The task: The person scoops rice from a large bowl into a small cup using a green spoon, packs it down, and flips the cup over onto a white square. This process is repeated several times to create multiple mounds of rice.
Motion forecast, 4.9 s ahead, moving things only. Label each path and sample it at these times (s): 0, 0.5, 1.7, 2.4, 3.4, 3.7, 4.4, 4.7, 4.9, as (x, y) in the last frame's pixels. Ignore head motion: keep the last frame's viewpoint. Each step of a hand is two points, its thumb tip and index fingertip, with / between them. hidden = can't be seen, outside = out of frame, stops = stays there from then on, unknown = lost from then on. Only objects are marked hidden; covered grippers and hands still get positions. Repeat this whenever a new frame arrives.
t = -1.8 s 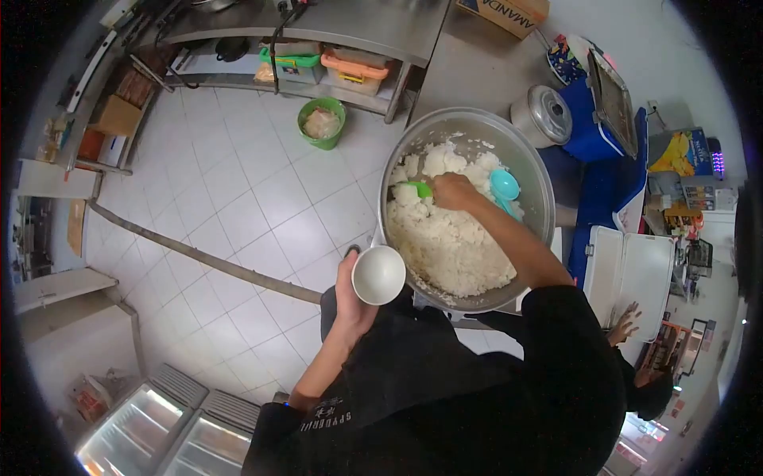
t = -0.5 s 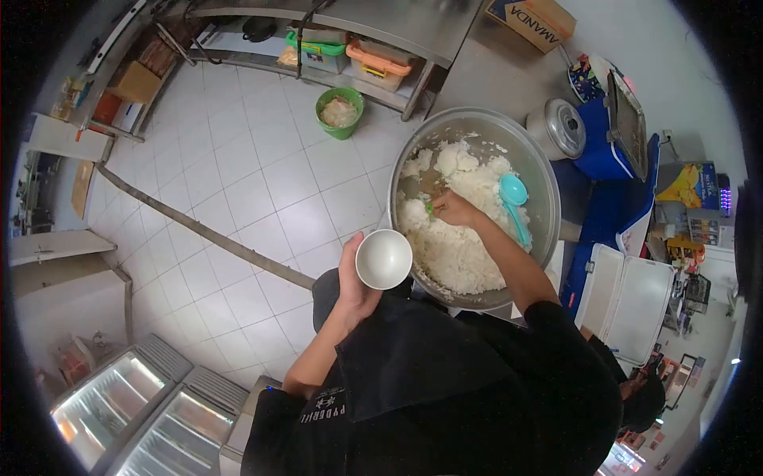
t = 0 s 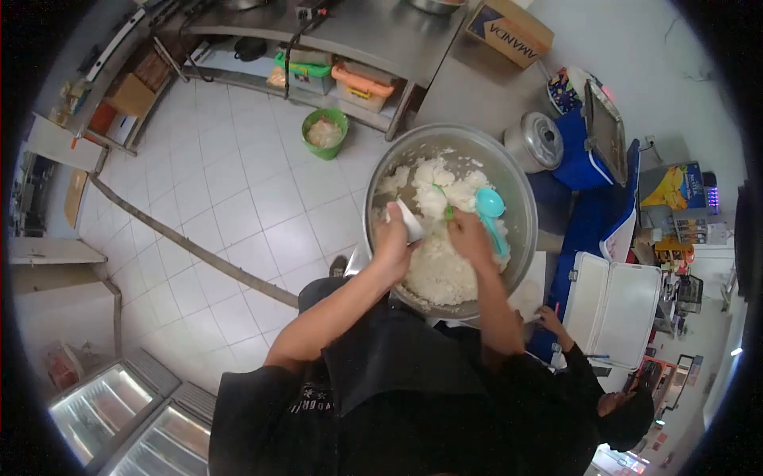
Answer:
small white cup: (407, 223) (429, 202) (416, 211) (436, 202) (438, 208) (439, 221) (445, 220) (461, 206) (508, 227)
green plastic spoon: (447, 209) (447, 200) (446, 214) (483, 215) (456, 216) (458, 222) (460, 222) (496, 229) (558, 298)
molded rice portion: hidden (428, 202) (426, 205) (436, 198) (438, 206) (438, 216) (442, 217) (459, 199) (500, 221)
left hand: (392, 196)/(409, 200) (425, 173)/(442, 178) (401, 184)/(419, 185) (429, 176)/(447, 175) (437, 181)/(451, 184) (437, 197)/(453, 198) (445, 200)/(459, 198) (458, 186)/(477, 185) (504, 204)/(523, 208)
right hand: (450, 217)/(448, 213) (460, 227)/(464, 203) (453, 231)/(455, 214) (488, 238)/(484, 223) (460, 239)/(457, 224) (460, 241)/(458, 228) (474, 233)/(464, 234) (506, 249)/(491, 242) (558, 310)/(550, 298)

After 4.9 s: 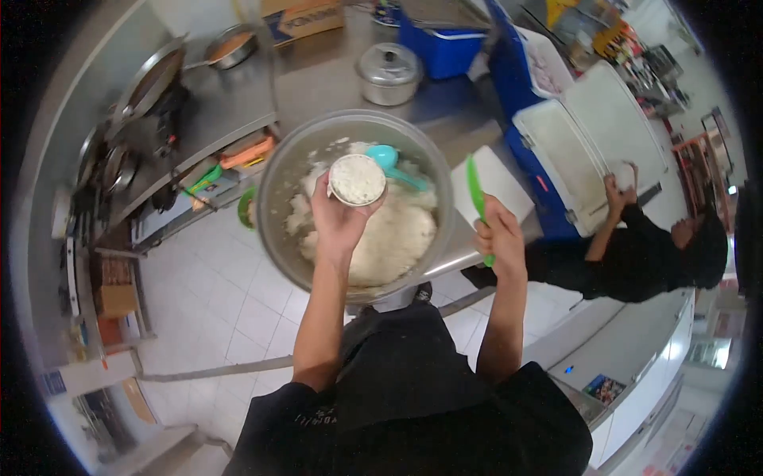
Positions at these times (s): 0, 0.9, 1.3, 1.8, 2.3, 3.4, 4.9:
small white cup: (356, 181) (505, 166) (269, 263) (275, 301) (275, 302) (268, 306) (299, 224)
green plastic spoon: (476, 190) (553, 297) (453, 212) (304, 191) (319, 191) (299, 225) (329, 200)
molded rice portion: (356, 178) (495, 192) (495, 192) hidden hidden hidden hidden
left hand: (331, 169)/(354, 154) (517, 163)/(497, 148) (236, 261)/(259, 236) (247, 291)/(271, 278) (245, 292)/(273, 279) (240, 297)/(267, 280) (273, 215)/(287, 214)
right hand: (484, 202)/(469, 197) (555, 303)/(549, 302) (475, 226)/(468, 215) (316, 194)/(316, 187) (327, 202)/(332, 201) (318, 227)/(313, 217) (330, 214)/(329, 202)

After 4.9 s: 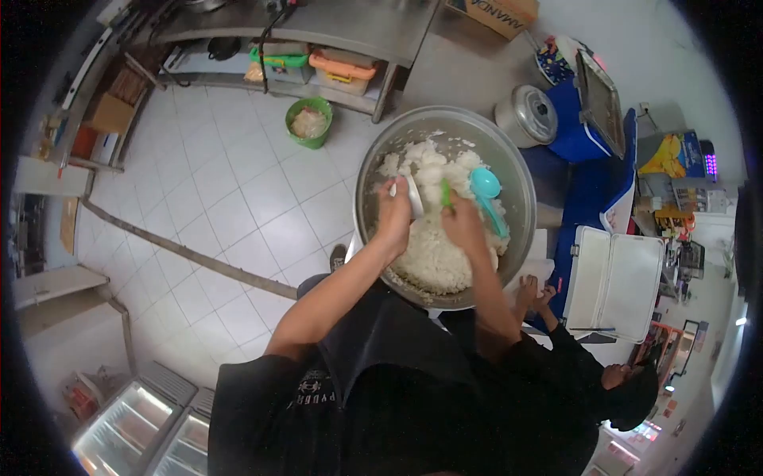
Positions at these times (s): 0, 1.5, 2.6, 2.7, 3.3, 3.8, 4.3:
small white cup: (410, 196) (400, 189) (469, 204) (507, 226) (538, 269) (449, 261) (358, 259)
green plastic spoon: (446, 195) (430, 195) (516, 251) (549, 293) (501, 368) (544, 296) (414, 159)
molded rice portion: hidden (413, 184) (470, 202) (507, 225) (544, 257) (564, 276) hidden
left hand: (398, 172)/(398, 175) (390, 161)/(405, 162) (465, 175)/(483, 181) (502, 199)/(521, 206) (537, 280)/(547, 267) (451, 248)/(450, 240) (336, 233)/(359, 236)
right hand: (440, 209)/(442, 195) (441, 219)/(443, 194) (523, 272)/(518, 258) (550, 312)/(544, 298) (500, 374)/(495, 369) (547, 314)/(549, 302) (417, 166)/(417, 171)

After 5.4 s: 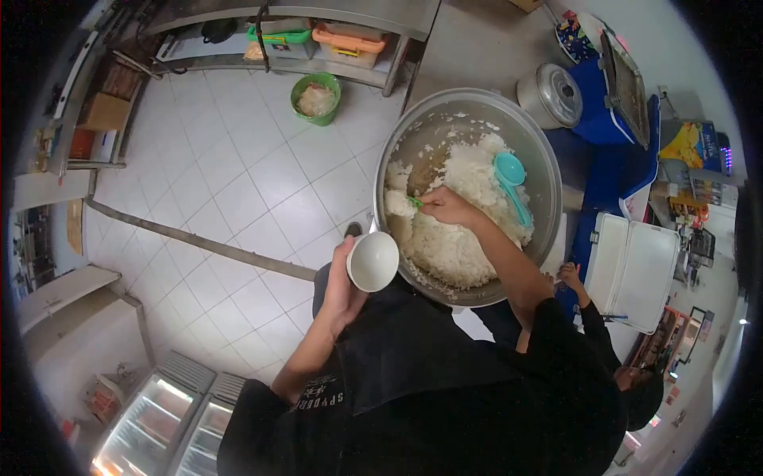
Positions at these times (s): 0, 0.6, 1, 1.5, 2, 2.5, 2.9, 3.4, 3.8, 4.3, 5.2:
small white cup: (373, 262) (458, 191) (462, 169) (452, 183) (459, 190) (376, 162) (382, 183) (454, 181) (472, 192) (508, 220) (581, 261)
green plastic spoon: (415, 202) (470, 190) (540, 195) (472, 192) (470, 188) (404, 190) (421, 208) (513, 193) (481, 203) (574, 266) (524, 348)
molded rice portion: hidden hidden (480, 169) (467, 180) (470, 196) (389, 162) (395, 187) (468, 186) (485, 196) (529, 234) (581, 281)
left hand: (349, 233)/(378, 237) (453, 165)/(466, 168) (445, 142)/(466, 144) (445, 157)/(464, 155) (453, 162)/(470, 168) (348, 140)/(381, 131) (351, 157)/(383, 152) (442, 160)/(464, 158) (468, 167)/(484, 171) (504, 193)/(522, 201) (587, 268)/(584, 243)
right hand: (422, 205)/(415, 204) (480, 223)/(486, 195) (550, 219)/(563, 194) (482, 216)/(475, 199) (484, 217)/(475, 201) (420, 204)/(417, 200) (440, 221)/(436, 219) (513, 226)/(528, 195) (479, 237)/(480, 213) (561, 294)/(566, 272) (520, 356)/(521, 349)

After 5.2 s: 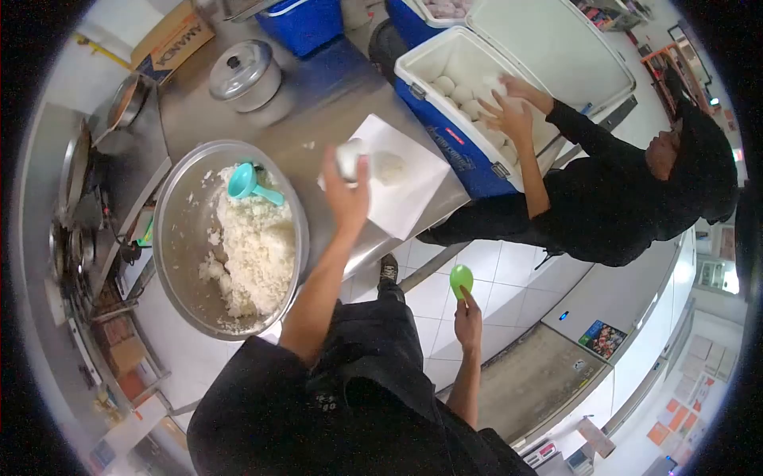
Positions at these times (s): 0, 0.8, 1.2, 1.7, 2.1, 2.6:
small white cup: (351, 159) (186, 357) stops
green plastic spoon: (461, 282) (206, 264) (231, 243) (217, 257) (235, 239) (208, 236)
left hand: (363, 155)/(332, 143) (173, 357)/(179, 340) (165, 347)/(178, 334) stops
right hand: (461, 296)/(463, 285) (209, 257)/(209, 250) (234, 248)/(239, 242) (222, 271)/(227, 265) (234, 243)/(239, 234) (214, 245)/(217, 237)

